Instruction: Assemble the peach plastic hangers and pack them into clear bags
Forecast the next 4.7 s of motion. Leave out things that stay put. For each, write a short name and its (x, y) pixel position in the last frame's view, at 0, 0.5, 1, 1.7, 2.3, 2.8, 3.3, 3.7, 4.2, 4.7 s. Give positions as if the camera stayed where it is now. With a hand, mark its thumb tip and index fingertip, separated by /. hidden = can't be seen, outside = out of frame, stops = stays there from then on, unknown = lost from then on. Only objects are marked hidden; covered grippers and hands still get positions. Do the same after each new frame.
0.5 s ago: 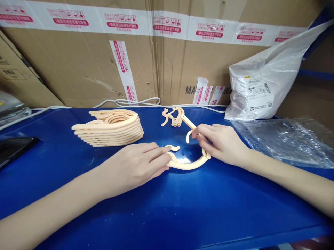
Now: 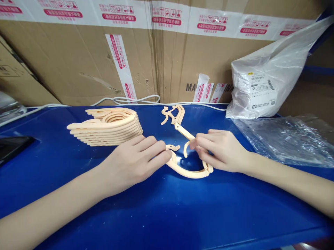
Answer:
peach folding hanger: (189, 157) (181, 160) (168, 156) (161, 156) (160, 158) (160, 159) (167, 157) (167, 153) stops
small peach hanger end clip: hidden hidden hidden (189, 131) (193, 141) (196, 151) (194, 146) (197, 136) (194, 144) (194, 146)
left hand: (161, 155)/(165, 156) (170, 159)/(157, 160) (166, 148)/(159, 150) (161, 148)/(161, 150) (160, 150)/(162, 149) (150, 147)/(157, 146) (182, 173)/(174, 168) (176, 162)/(168, 168) (175, 161)/(169, 165) (175, 162)/(178, 161)
right hand: (198, 147)/(192, 150) (191, 156)/(179, 156) (181, 154)/(172, 127) (195, 126)/(197, 111) (195, 139)/(184, 144) (191, 146)/(181, 145) (195, 146)/(198, 149) (198, 141)/(199, 144) (188, 157)/(187, 146) (187, 156)/(190, 157)

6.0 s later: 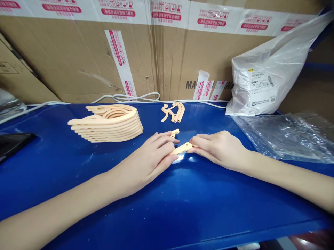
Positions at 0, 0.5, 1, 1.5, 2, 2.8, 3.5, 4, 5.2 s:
peach folding hanger: (171, 147) (172, 147) (173, 147) (173, 148) (171, 149) (170, 150) (171, 151) (169, 158) (183, 151)
small peach hanger end clip: (195, 146) (193, 151) (195, 152) (196, 153) (194, 154) (201, 153) hidden hidden hidden
left hand: (177, 156)/(183, 153) (176, 158)/(183, 157) (177, 158)/(175, 164) (178, 160)/(176, 167) (179, 158)/(179, 166) (178, 160)/(170, 161) (167, 143)/(166, 135) (166, 147)/(166, 138) (159, 150)/(173, 146)
right hand: (191, 151)/(198, 151) (192, 149)/(199, 147) (191, 151)/(195, 146) (190, 154)/(197, 150) (190, 156)/(196, 149) (191, 159)/(196, 151) (206, 157)/(195, 166) (195, 173)/(199, 177) (202, 136)/(197, 140)

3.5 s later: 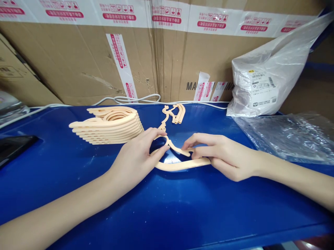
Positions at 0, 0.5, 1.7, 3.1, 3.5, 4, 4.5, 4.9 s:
peach folding hanger: (172, 154) (170, 160) (184, 153) (175, 155) (174, 155) (159, 133) (104, 106) (109, 110)
left hand: (168, 146)/(167, 137) (167, 150)/(167, 140) (160, 153)/(174, 148) (177, 177)/(178, 141) (177, 173)/(180, 142) (155, 146)/(159, 107) (105, 113)/(107, 86) (112, 115)/(114, 93)
right hand: (208, 160)/(197, 169) (197, 176)/(201, 181) (203, 138)/(198, 142) (186, 173)/(181, 145) (187, 173)/(180, 145) (190, 149)/(185, 142) (190, 153)/(185, 144) (190, 152)/(186, 143)

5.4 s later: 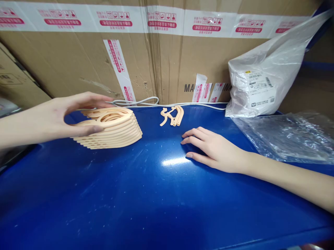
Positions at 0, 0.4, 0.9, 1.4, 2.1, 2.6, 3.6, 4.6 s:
pair of peach hanger end clips: (165, 117) (165, 117) (165, 117) (165, 117) (165, 117) (165, 117) (162, 117) (167, 137)
left hand: (105, 125)/(109, 101) (110, 124)/(113, 102) (116, 117)/(121, 81) (168, 171)/(176, 145) (166, 171)/(173, 147) (165, 169)/(171, 146) (164, 169)/(170, 146) (156, 151)/(162, 146)
right hand: (187, 156)/(183, 147) (187, 156)/(183, 147) (187, 156)/(183, 147) (188, 156)/(183, 146) (185, 137)/(182, 131) (171, 104)/(160, 109) (158, 108)/(157, 109) (170, 131)/(171, 130)

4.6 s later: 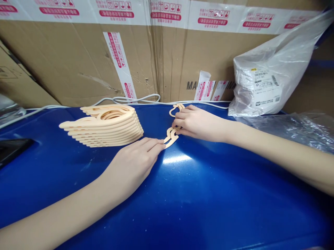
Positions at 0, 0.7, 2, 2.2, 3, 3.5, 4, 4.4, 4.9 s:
pair of peach hanger end clips: (171, 136) (171, 139) (194, 130) (194, 131) (199, 134) stops
peach hanger hook: (173, 110) (173, 110) (173, 110) (173, 110) (173, 111) (160, 132) (164, 133) stops
curved peach hanger arm: (181, 107) (181, 107) (181, 107) (181, 107) (181, 107) (181, 107) (176, 114) (181, 144) (187, 163)
curved peach hanger arm: (184, 107) (184, 107) (184, 107) (184, 107) (184, 107) (184, 107) (176, 111) (179, 139) (185, 156)
left hand: (161, 151)/(166, 146) (160, 152)/(164, 145) (162, 157)/(169, 148) (163, 156)/(169, 148) (164, 155)/(170, 145) (162, 153)/(165, 137) (162, 155)/(165, 138) (169, 157)/(168, 129) (173, 166)/(176, 162)
right hand: (175, 130)/(175, 128) (177, 138)/(178, 136) (198, 129)/(202, 127) (198, 129)/(201, 129) (173, 115)/(175, 116) (166, 120)/(168, 121) (174, 115)/(172, 105) (190, 145)/(188, 137) (194, 164)/(194, 165)

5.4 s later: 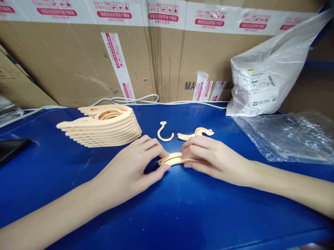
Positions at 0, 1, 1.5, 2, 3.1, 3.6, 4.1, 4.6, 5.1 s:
peach hanger hook: (164, 133) (169, 131) (179, 148) (198, 124) (194, 135) (195, 135) (197, 134) (197, 135) (195, 137)
curved peach hanger arm: (182, 161) (190, 159) (190, 159) (187, 161) (193, 173) (175, 163) (133, 158) (151, 151) (159, 155)
curved peach hanger arm: (180, 156) (188, 157) stops
left hand: (169, 165)/(168, 162) (160, 129)/(155, 134) (167, 155)/(169, 154) (174, 159)/(168, 159) (172, 169)/(169, 169) (153, 132)/(165, 134) (166, 155)/(167, 154) (172, 160)/(174, 152) (179, 167)/(178, 157)
right hand: (187, 165)/(184, 163) (194, 142)/(189, 136) (192, 149)/(192, 158) (192, 134)/(191, 138) (192, 143)/(190, 147) (194, 142)/(193, 139) (196, 143)/(196, 135) (195, 144)/(192, 131) (193, 146)/(190, 132)

